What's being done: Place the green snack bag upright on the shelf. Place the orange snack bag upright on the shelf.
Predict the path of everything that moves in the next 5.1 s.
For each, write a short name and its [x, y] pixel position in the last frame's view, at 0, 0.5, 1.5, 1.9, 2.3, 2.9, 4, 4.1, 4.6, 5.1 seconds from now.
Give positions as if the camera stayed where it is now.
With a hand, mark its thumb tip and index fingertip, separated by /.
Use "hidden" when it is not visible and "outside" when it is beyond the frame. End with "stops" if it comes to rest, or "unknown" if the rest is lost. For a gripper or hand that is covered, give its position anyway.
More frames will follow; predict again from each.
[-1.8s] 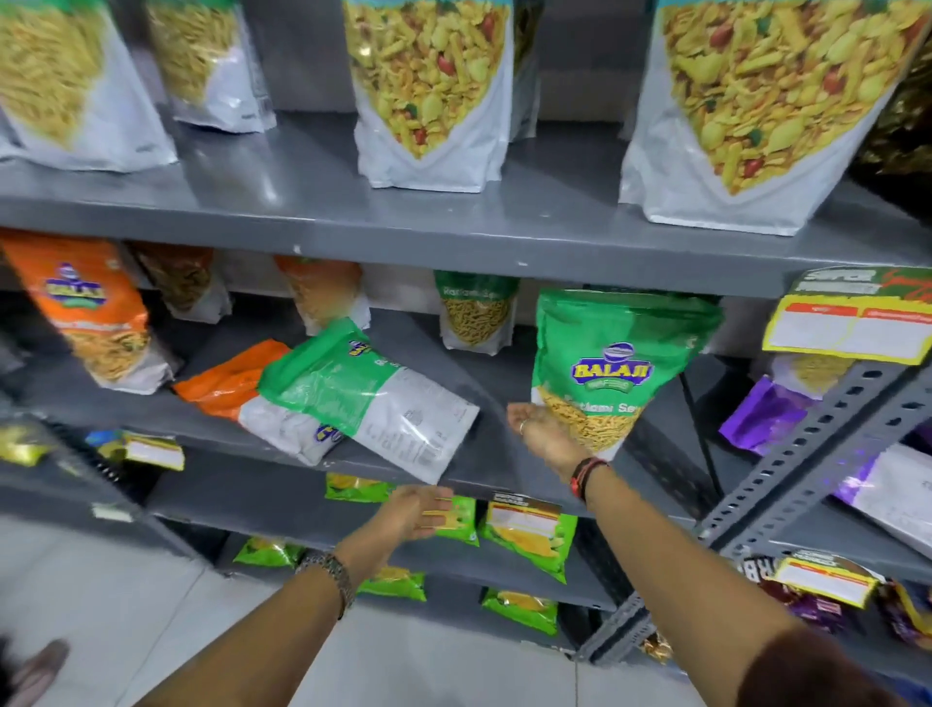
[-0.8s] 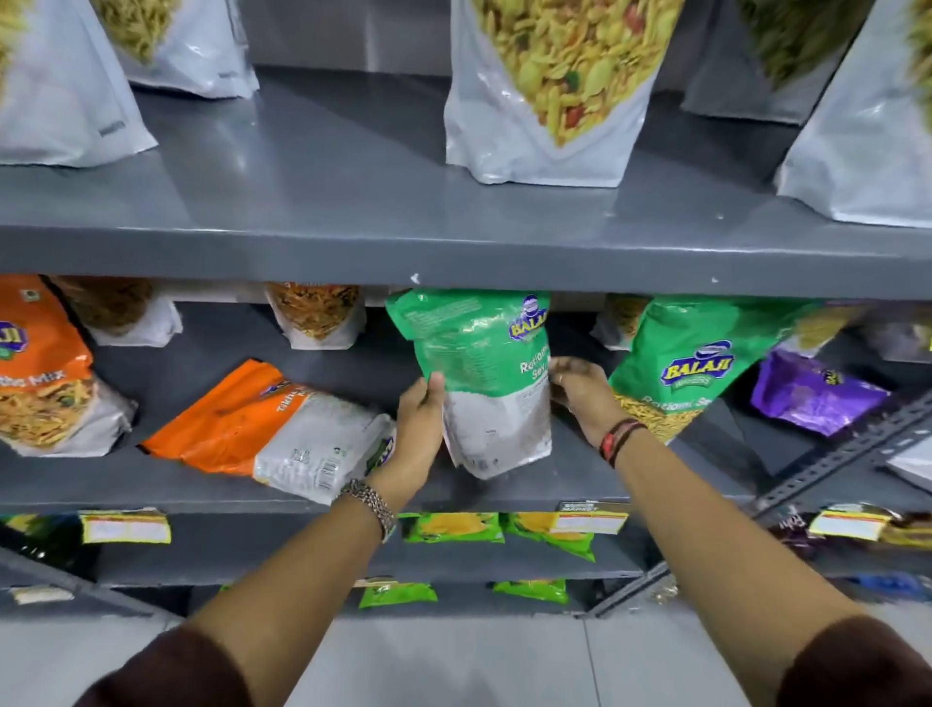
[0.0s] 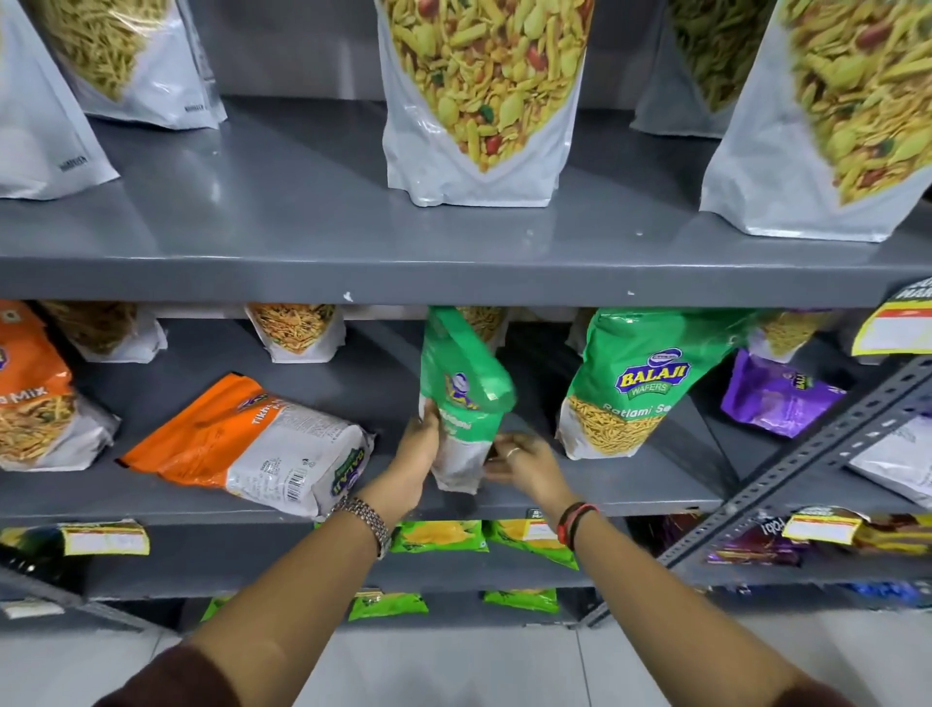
green Balaji snack bag: [462, 396] [457, 389] [446, 377] [461, 374] stops
orange Balaji snack bag: [250, 446] [250, 446] [250, 446] [258, 448] [263, 450] [235, 417] [226, 397] [230, 395] [232, 391] [220, 377]
left hand: [429, 397]/[440, 413] [403, 428]/[409, 429] [393, 397]/[405, 404] [288, 443]/[293, 417] [202, 463]/[220, 476] [147, 405]/[166, 402] [189, 382]/[230, 401] [192, 378]/[234, 395] [157, 452]/[195, 453] [130, 397]/[200, 393]
right hand: [497, 446]/[483, 448] [521, 443]/[506, 435] [506, 418]/[492, 416] [381, 431]/[372, 417] [291, 394]/[317, 409] [303, 400]/[291, 411] [243, 436]/[219, 458] [234, 440]/[207, 459] [273, 347]/[263, 367] [297, 372]/[278, 381]

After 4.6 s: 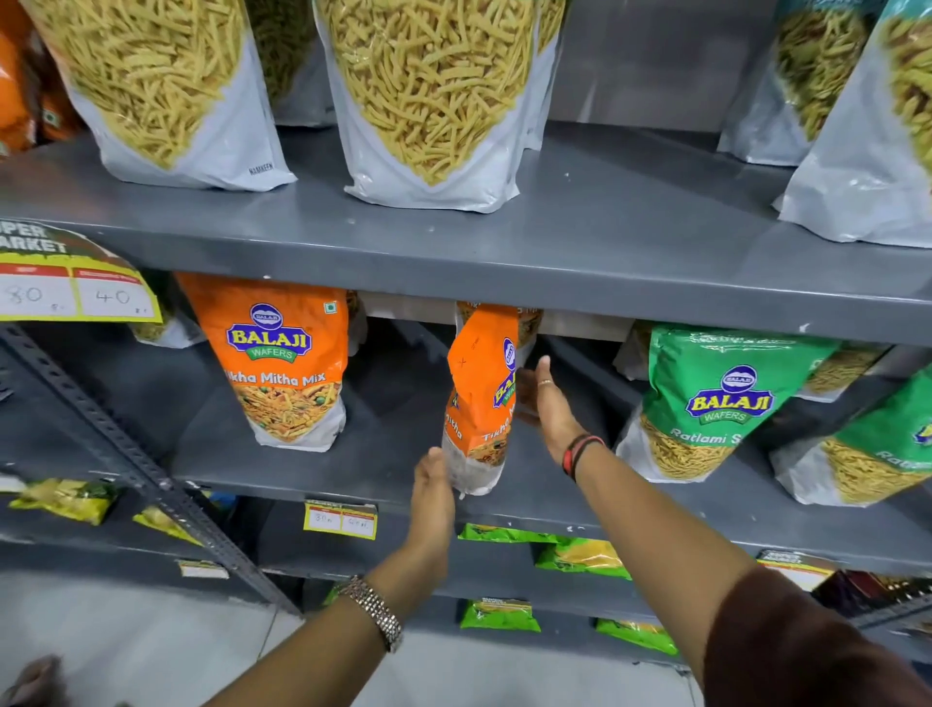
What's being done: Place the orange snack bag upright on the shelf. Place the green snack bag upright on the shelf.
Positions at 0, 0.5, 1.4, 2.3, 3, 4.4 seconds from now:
orange Balaji snack bag: [482, 396] [476, 382] [496, 380] [496, 380] [483, 378] [474, 374]
left hand: [435, 448]/[446, 452] [415, 393]/[456, 395] [255, 430]/[236, 411] [273, 427]/[258, 394] [434, 440]/[422, 429] [540, 470]/[541, 465]
right hand: [538, 359]/[506, 376] [566, 385]/[521, 391] [343, 439]/[368, 416] [313, 425]/[346, 403] [515, 443]/[532, 431] [697, 495]/[696, 500]

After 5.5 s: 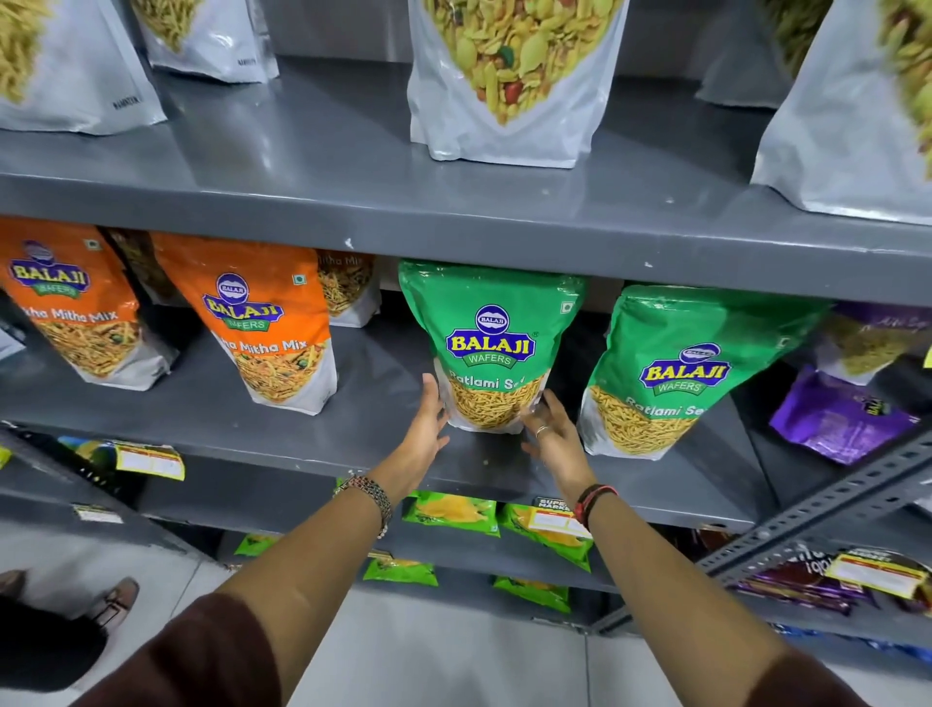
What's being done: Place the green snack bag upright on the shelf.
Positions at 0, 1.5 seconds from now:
green Balaji snack bag: [677, 372] [702, 376]
left hand: [430, 376]/[442, 380] [647, 461]/[634, 417]
right hand: [524, 412]/[541, 389] [753, 424]/[727, 425]

